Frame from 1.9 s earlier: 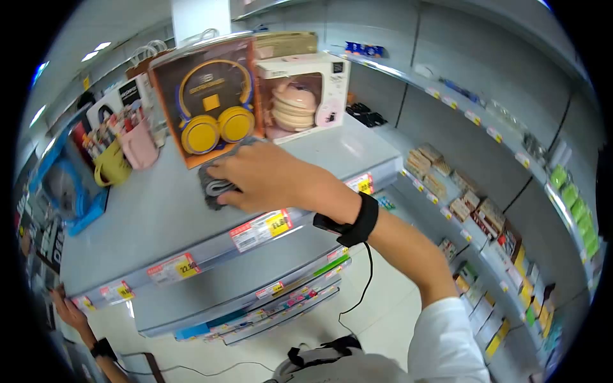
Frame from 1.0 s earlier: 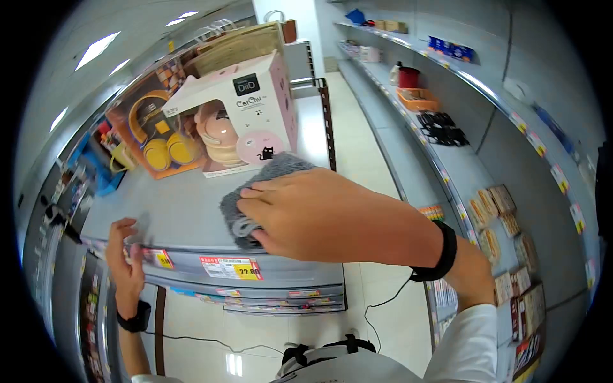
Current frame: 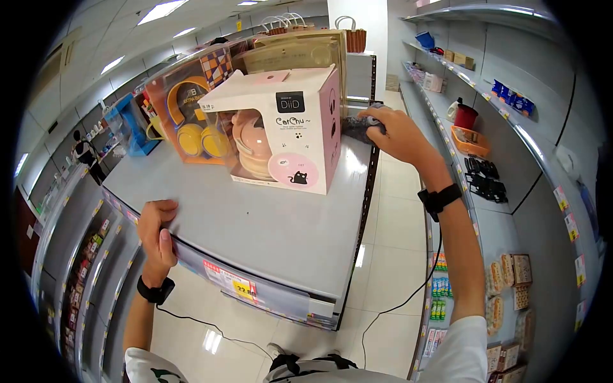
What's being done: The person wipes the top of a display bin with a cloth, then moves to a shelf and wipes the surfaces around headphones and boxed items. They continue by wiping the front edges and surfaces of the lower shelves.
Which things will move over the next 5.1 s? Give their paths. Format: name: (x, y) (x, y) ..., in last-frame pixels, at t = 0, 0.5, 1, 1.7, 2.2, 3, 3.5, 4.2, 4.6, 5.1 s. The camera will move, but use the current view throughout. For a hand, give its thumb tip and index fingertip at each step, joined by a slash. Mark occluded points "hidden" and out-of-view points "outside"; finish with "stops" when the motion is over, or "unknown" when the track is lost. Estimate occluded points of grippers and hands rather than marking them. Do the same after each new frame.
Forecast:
gray cleaning cloth: (360, 126) (352, 157) (345, 140) (355, 138) (353, 140) (361, 121) (404, 221) (343, 262) (345, 235) (346, 214)
left hand: (167, 226)/(170, 217) (166, 227)/(169, 218) (166, 228)/(168, 218) (236, 215)/(239, 196) (248, 210)/(251, 188) (246, 209)/(248, 188) (244, 200)/(247, 190) (239, 194)/(240, 193) (122, 205)/(142, 199) (258, 364)/(273, 363)
right hand: (374, 127)/(364, 116) (356, 169)/(373, 171) (345, 147)/(367, 151) (360, 144)/(367, 136) (359, 147)/(362, 135) (368, 130)/(371, 124) (409, 220)/(411, 206) (335, 274)/(331, 259) (358, 246)/(339, 243) (347, 224)/(344, 207)

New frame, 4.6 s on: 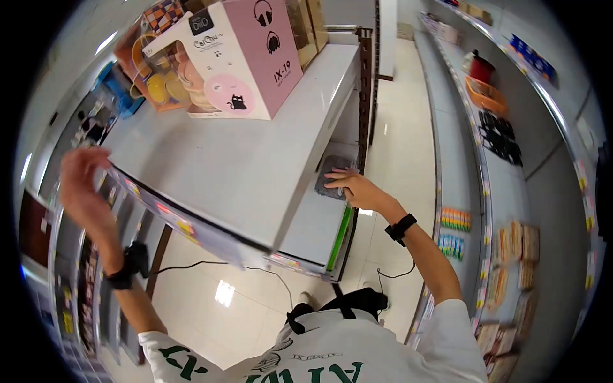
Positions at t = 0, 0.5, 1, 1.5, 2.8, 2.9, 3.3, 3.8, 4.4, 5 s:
gray cleaning cloth: (334, 177) (337, 154) (318, 218) (340, 153) (250, 209) (253, 210) (301, 235) (238, 202) (248, 224) (315, 211)
left hand: (78, 160)/(97, 151) (237, 317)/(254, 317) (315, 317)/(325, 319) (316, 324)/(326, 325) (318, 377)/(324, 378) (300, 373)/(305, 375) (260, 360)/(265, 361) (273, 372)/(279, 373) (241, 351)/(246, 354) (208, 299)/(211, 303)
right hand: (349, 190)/(328, 186) (338, 165)/(335, 147) (315, 240)/(310, 209) (340, 164)/(341, 143) (247, 219)/(246, 192) (253, 221)/(251, 195) (303, 245)/(299, 218) (237, 212)/(239, 185) (246, 234)/(250, 209) (311, 211)/(320, 191)

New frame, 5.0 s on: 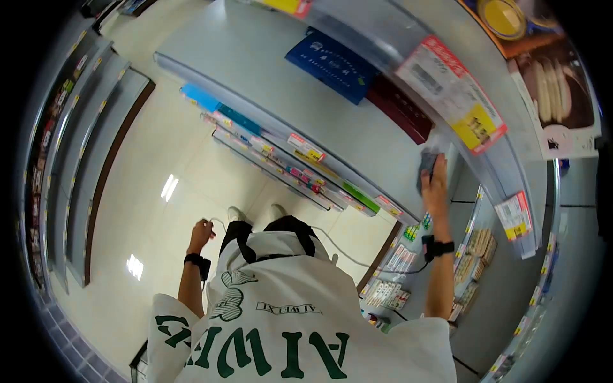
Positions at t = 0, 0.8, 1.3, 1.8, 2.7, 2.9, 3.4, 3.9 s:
gray cleaning cloth: (427, 169) (431, 162) (358, 129) (257, 64) (380, 145) (392, 158) (380, 143) (366, 129)
left hand: (210, 220)/(211, 224) (214, 253)/(218, 257) (209, 222)/(212, 226) (194, 265)/(194, 264) (200, 214)/(199, 215) (210, 203)/(207, 203) (208, 201)/(208, 205) (188, 210)/(188, 216)
right hand: (427, 168)/(438, 153) (431, 160)/(440, 146) (353, 136)/(372, 117) (238, 69)/(258, 49) (367, 137)/(388, 128) (388, 161)/(407, 148) (404, 179)/(412, 172) (351, 134)/(376, 123)

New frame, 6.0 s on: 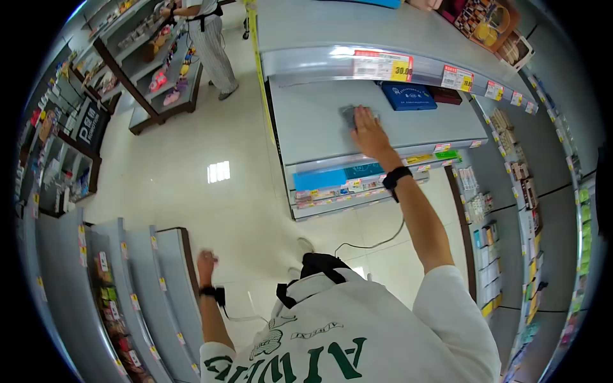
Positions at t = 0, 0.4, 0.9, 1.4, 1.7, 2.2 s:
gray cleaning cloth: (355, 117) (346, 111) (361, 114) (376, 117) (382, 122) hidden
left hand: (214, 251)/(214, 254) (249, 223)/(251, 225) (282, 313)/(285, 313) (293, 182)/(293, 181) (340, 128)/(330, 111) (342, 144)/(331, 136)
right hand: (352, 128)/(358, 107) (342, 119)/(350, 99) (352, 84)/(354, 73) (373, 125)/(374, 104) (374, 129)/(377, 111) (361, 106)/(358, 102)

